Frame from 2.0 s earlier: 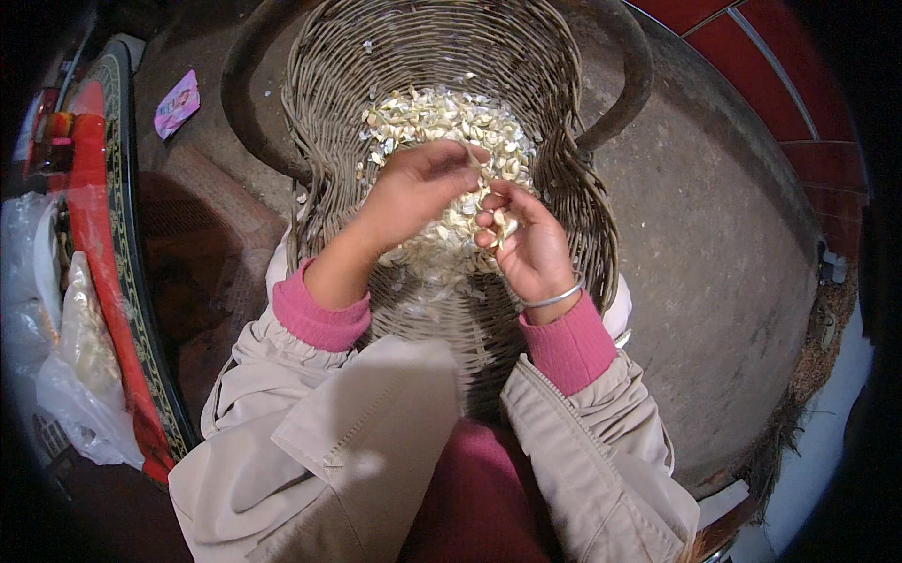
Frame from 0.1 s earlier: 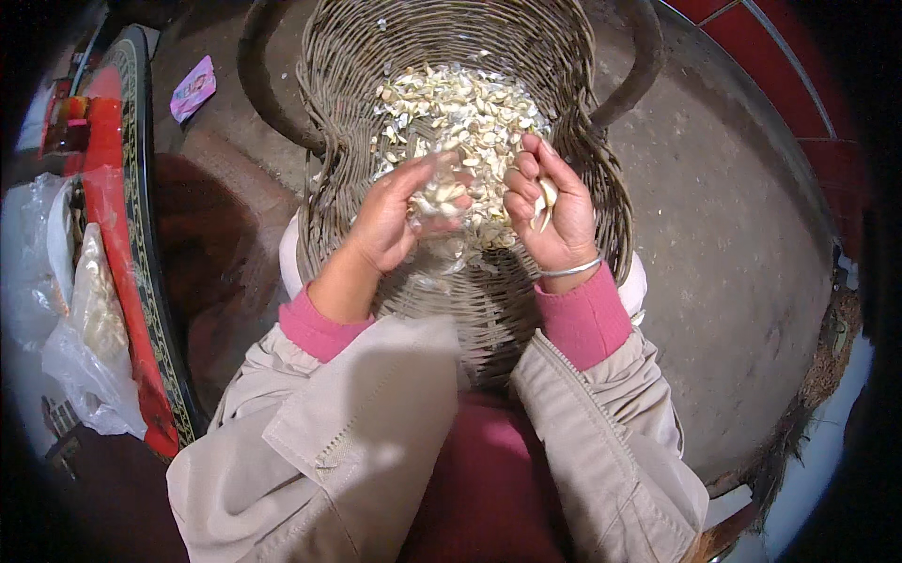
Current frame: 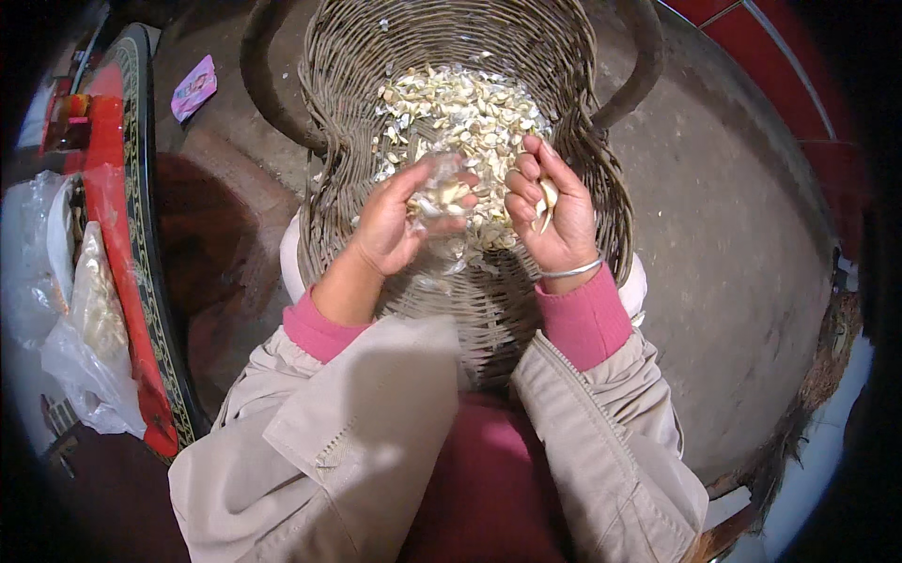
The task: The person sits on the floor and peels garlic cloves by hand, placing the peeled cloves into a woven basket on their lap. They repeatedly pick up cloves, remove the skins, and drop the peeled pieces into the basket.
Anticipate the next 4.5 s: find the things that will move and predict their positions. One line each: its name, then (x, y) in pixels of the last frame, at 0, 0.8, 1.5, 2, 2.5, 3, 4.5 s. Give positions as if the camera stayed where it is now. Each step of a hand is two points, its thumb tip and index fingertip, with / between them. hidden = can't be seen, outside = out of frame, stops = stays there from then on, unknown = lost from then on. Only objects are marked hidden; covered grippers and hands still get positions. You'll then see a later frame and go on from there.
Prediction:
handful of garlic cloves: (545, 198) (529, 206) (501, 230) (520, 198) (519, 206) (522, 205) (538, 216)
handful of garlic skins and bits: (440, 196) (432, 180) (427, 177) (447, 172) (460, 194) (464, 199) (420, 193)
left hand: (425, 161)/(456, 160) (383, 137)/(454, 137) (376, 138)/(441, 136) (395, 141)/(451, 138) (429, 171)/(461, 164) (430, 173)/(462, 175) (420, 210)/(435, 155)
right hand: (547, 149)/(526, 142) (515, 160)/(498, 158) (479, 186)/(471, 173) (526, 164)/(511, 153) (519, 172)/(498, 161) (520, 174)/(511, 162) (529, 175)/(516, 157)

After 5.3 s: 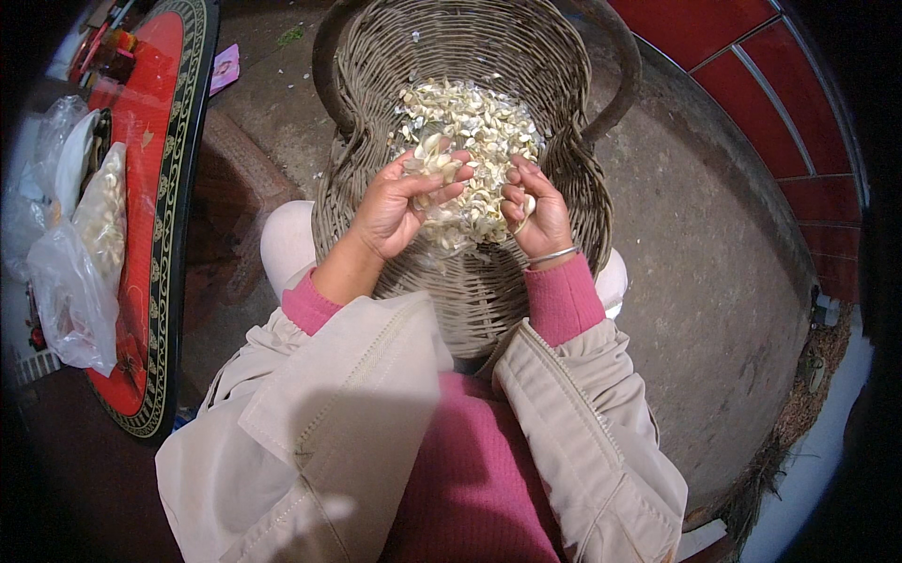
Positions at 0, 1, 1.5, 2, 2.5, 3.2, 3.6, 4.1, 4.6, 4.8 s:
handful of garlic cloves: (527, 207) (532, 204) (529, 206) (526, 209) (522, 211) (507, 205) (518, 205) (523, 207) (519, 205) (507, 201)
handful of garlic skins and bits: (433, 166) (406, 156) hidden hidden hidden hidden hidden hidden hidden hidden
left hand: (439, 177)/(448, 143) (414, 169)/(416, 145) (415, 135)/(415, 108) (430, 166)/(439, 160) (423, 165)/(434, 151) (460, 151)/(469, 125) (410, 169)/(410, 163) (389, 203)/(390, 198) (412, 193)/(404, 190) (459, 180)/(453, 179)

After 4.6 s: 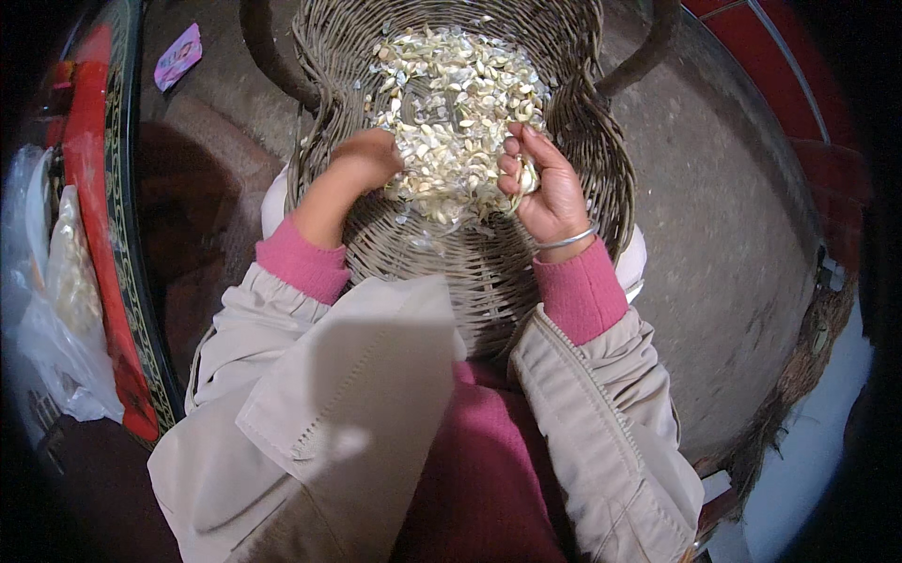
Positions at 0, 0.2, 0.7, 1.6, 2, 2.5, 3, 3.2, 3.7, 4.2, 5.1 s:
handful of garlic cloves: (526, 176) (511, 172) (523, 177) (526, 172) (529, 170) (529, 164) (526, 160) (527, 160) (530, 162) (524, 170) (505, 194)
left hand: (399, 162)/(390, 158) (452, 150)/(444, 146) (427, 154)/(415, 148) (385, 158)/(382, 152) (382, 187)/(380, 179) (389, 193)/(389, 189) (385, 196)/(390, 190) (381, 200)/(388, 193) (413, 124)/(422, 112) (415, 124)/(430, 105) (404, 68)/(404, 60)
right hand: (530, 130)/(512, 128) (537, 122)/(501, 128) (521, 133)/(507, 130) (536, 125)/(524, 139) (537, 126)/(525, 135) (554, 124)/(525, 124) (552, 125)/(514, 112) (552, 125)/(514, 112) (553, 126)/(515, 116) (537, 126)/(514, 136) (495, 154)/(473, 143)

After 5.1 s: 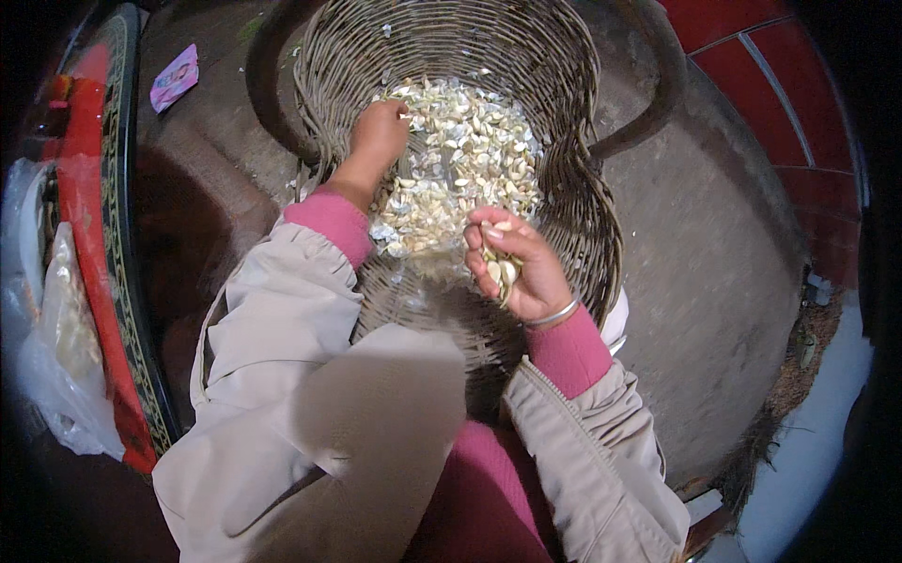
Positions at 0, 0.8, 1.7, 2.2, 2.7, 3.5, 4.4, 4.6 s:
small bunch of garlic cloves: hidden hidden (391, 137) (404, 130) (418, 124) hidden hidden hidden
left hand: (402, 120)/(401, 110) (444, 146)/(446, 143) (388, 105)/(396, 109) (411, 122)/(403, 119) (417, 99)/(423, 112) (417, 142)/(411, 143) (389, 126)/(378, 122) (380, 135)/(376, 132)
right hand: (492, 228)/(472, 215) (510, 222)/(498, 211) stops

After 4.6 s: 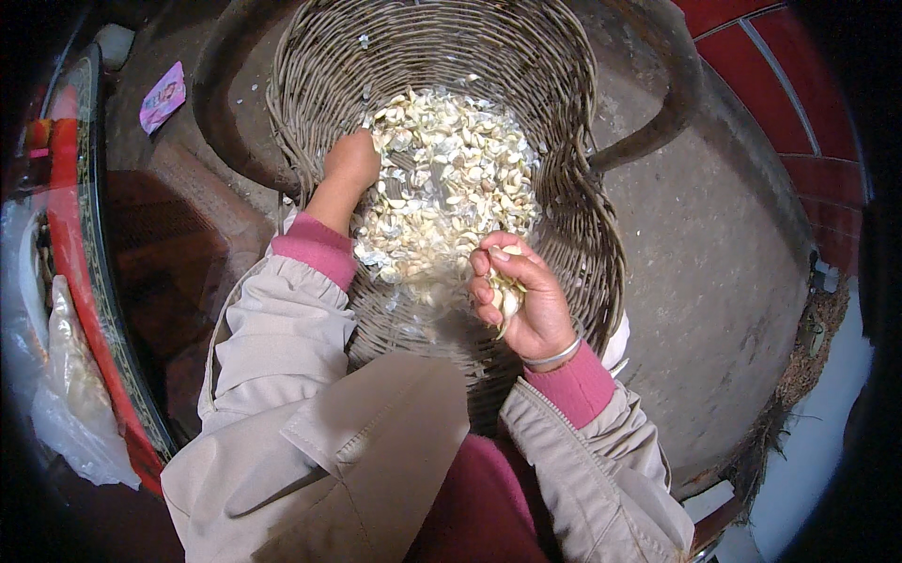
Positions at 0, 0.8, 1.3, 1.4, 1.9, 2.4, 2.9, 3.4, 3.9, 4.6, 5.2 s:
small bunch of garlic cloves: hidden hidden (370, 135) (366, 135) (387, 139) (408, 143) hidden hidden hidden hidden hidden
left hand: (367, 151)/(364, 148) (393, 141)/(377, 137) (380, 109)/(385, 114) (365, 100)/(378, 103) (372, 147)/(366, 144) (423, 155)/(417, 157) (537, 288)/(557, 259) (399, 143)/(397, 134) (357, 139)/(356, 136) (369, 151)/(369, 142) (393, 162)/(387, 153)
right hand: (501, 254)/(490, 243) (499, 252)/(488, 242) (505, 247)/(494, 237) (506, 247)/(495, 237) (504, 249)/(493, 238) (506, 239)/(489, 225) (521, 228)/(481, 221) (521, 227)/(491, 232) (524, 230)/(498, 234) stops

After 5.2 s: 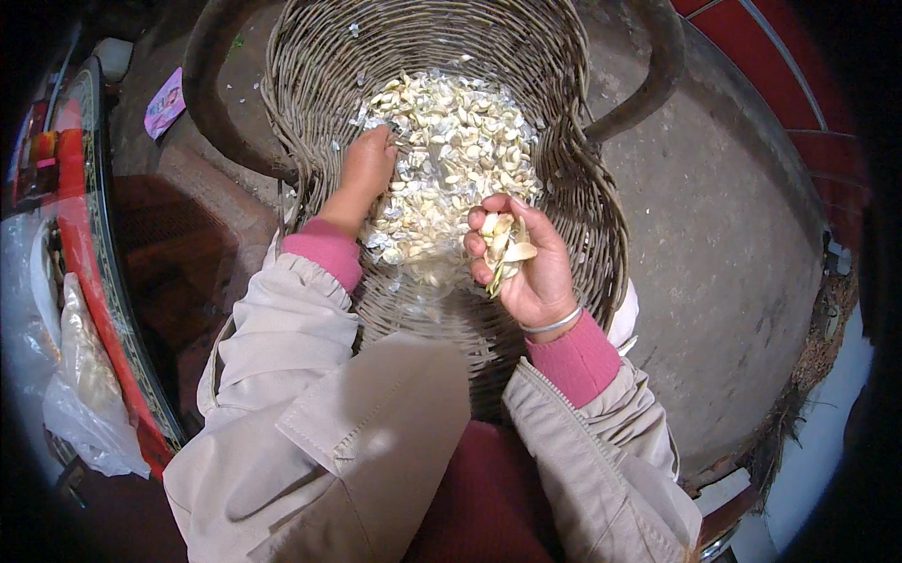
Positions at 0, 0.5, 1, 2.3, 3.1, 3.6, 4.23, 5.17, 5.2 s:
handful of garlic cloves: (503, 248) (502, 248) (501, 246) (459, 257) (454, 254) (450, 252) (451, 235) (474, 255) (474, 255)
left hand: (392, 146)/(386, 139) (389, 139)/(380, 133) (393, 144)/(392, 134) (408, 206)/(438, 192) (431, 206)/(468, 201) (420, 215)/(456, 215) (422, 204)/(441, 202) (433, 197)/(442, 193) (434, 198)/(441, 192)
right hand: (520, 202)/(492, 206) (520, 200)/(489, 206) (518, 202)/(489, 208) (476, 216)/(454, 212) (447, 249)/(440, 214) (456, 250)/(445, 214) (472, 230)/(460, 201) (505, 226)/(471, 219) (504, 227)/(471, 218)

